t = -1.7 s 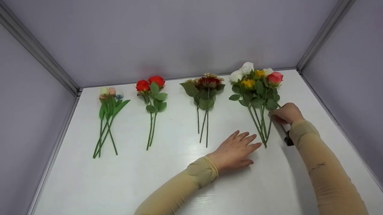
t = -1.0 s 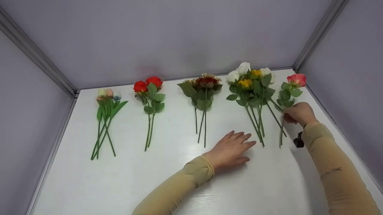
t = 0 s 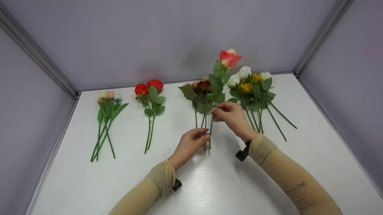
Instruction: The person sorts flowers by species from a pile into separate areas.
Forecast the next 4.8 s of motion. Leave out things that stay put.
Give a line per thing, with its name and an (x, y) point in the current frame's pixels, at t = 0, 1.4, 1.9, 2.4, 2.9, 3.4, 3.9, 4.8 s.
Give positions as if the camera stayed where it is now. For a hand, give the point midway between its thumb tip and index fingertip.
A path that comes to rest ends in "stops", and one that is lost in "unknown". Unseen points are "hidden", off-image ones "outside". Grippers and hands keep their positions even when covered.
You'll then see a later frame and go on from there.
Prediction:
pink rose: (218, 94) (170, 101) (147, 107) stops
left hand: (210, 132) (173, 128) (150, 128) (151, 129) (152, 129) (163, 120) (211, 134) (248, 158)
right hand: (214, 107) (178, 115) (167, 122) (170, 125) (173, 125) (197, 114) (250, 102) (259, 112)

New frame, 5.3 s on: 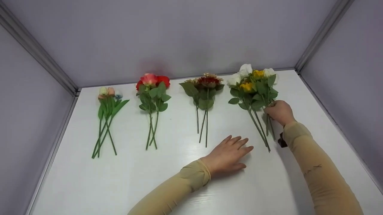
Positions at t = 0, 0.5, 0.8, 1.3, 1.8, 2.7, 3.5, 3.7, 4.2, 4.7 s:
white rose: (260, 96) (267, 92) (270, 87) (237, 81) (207, 85) (197, 95) (153, 102) (151, 105) (153, 108) (155, 109)
left hand: (249, 155) (249, 152) (246, 145) (229, 129) (208, 127) (197, 134) (147, 131) (140, 131) (144, 132) (145, 134)
right hand: (268, 111) (273, 106) (271, 100) (235, 100) (207, 105) (196, 110) (178, 116) (175, 116) (175, 118) (178, 119)

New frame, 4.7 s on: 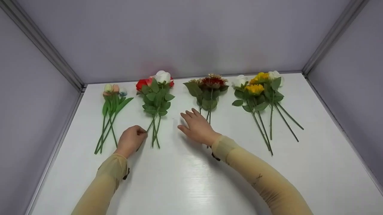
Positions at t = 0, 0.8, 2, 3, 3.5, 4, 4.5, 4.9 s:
white rose: (273, 100) (273, 100) (273, 100) (272, 99) (278, 99) (266, 85) (225, 88) (212, 95)
left hand: (147, 133) (149, 134) (177, 118) unknown
right hand: (181, 119) (181, 121) (229, 101) (272, 111) (276, 107) (261, 98) (221, 104) (210, 107)

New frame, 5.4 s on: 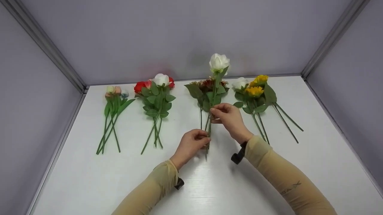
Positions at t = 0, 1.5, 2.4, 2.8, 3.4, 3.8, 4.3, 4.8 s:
white rose: (213, 100) (154, 108) stops
white rose: (252, 110) (252, 110) (252, 110) (252, 110) (252, 110) (252, 111) (248, 108) (257, 96)
left hand: (210, 135) (164, 130) (168, 129) (201, 132) (244, 152) (249, 154) (247, 154) (244, 146)
right hand: (212, 108) (177, 119) (191, 116) (227, 108) (258, 117) (258, 119) (253, 117) (254, 106)

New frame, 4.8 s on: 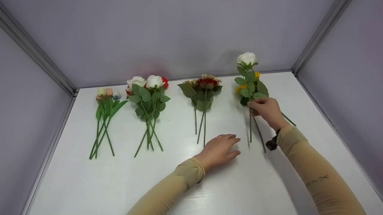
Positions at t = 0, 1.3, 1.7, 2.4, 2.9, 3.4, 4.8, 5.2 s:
white rose: (250, 94) (233, 96) (230, 97) (182, 98) (147, 105) (145, 109) stops
left hand: (239, 144) (224, 134) (223, 135) (186, 130) (155, 133) (152, 135) (229, 140) (244, 146)
right hand: (247, 103) (230, 104) (227, 107) (190, 108) (165, 112) unknown

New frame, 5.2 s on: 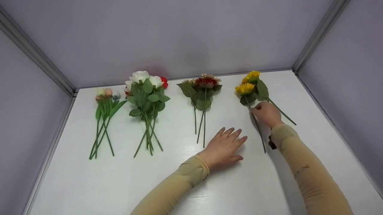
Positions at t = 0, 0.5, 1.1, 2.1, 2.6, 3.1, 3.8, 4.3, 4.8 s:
yellow sunflower: (253, 115) (253, 114) (247, 107) (213, 106) (215, 105) (219, 105) (216, 110) stops
left hand: (244, 146) (242, 146) (233, 135) (212, 134) (211, 134) (210, 129) (209, 129) (210, 130) (228, 133)
right hand: (253, 111) (252, 113) (243, 105) (213, 106) (214, 107) (217, 105) (222, 110) (239, 108) (268, 103)

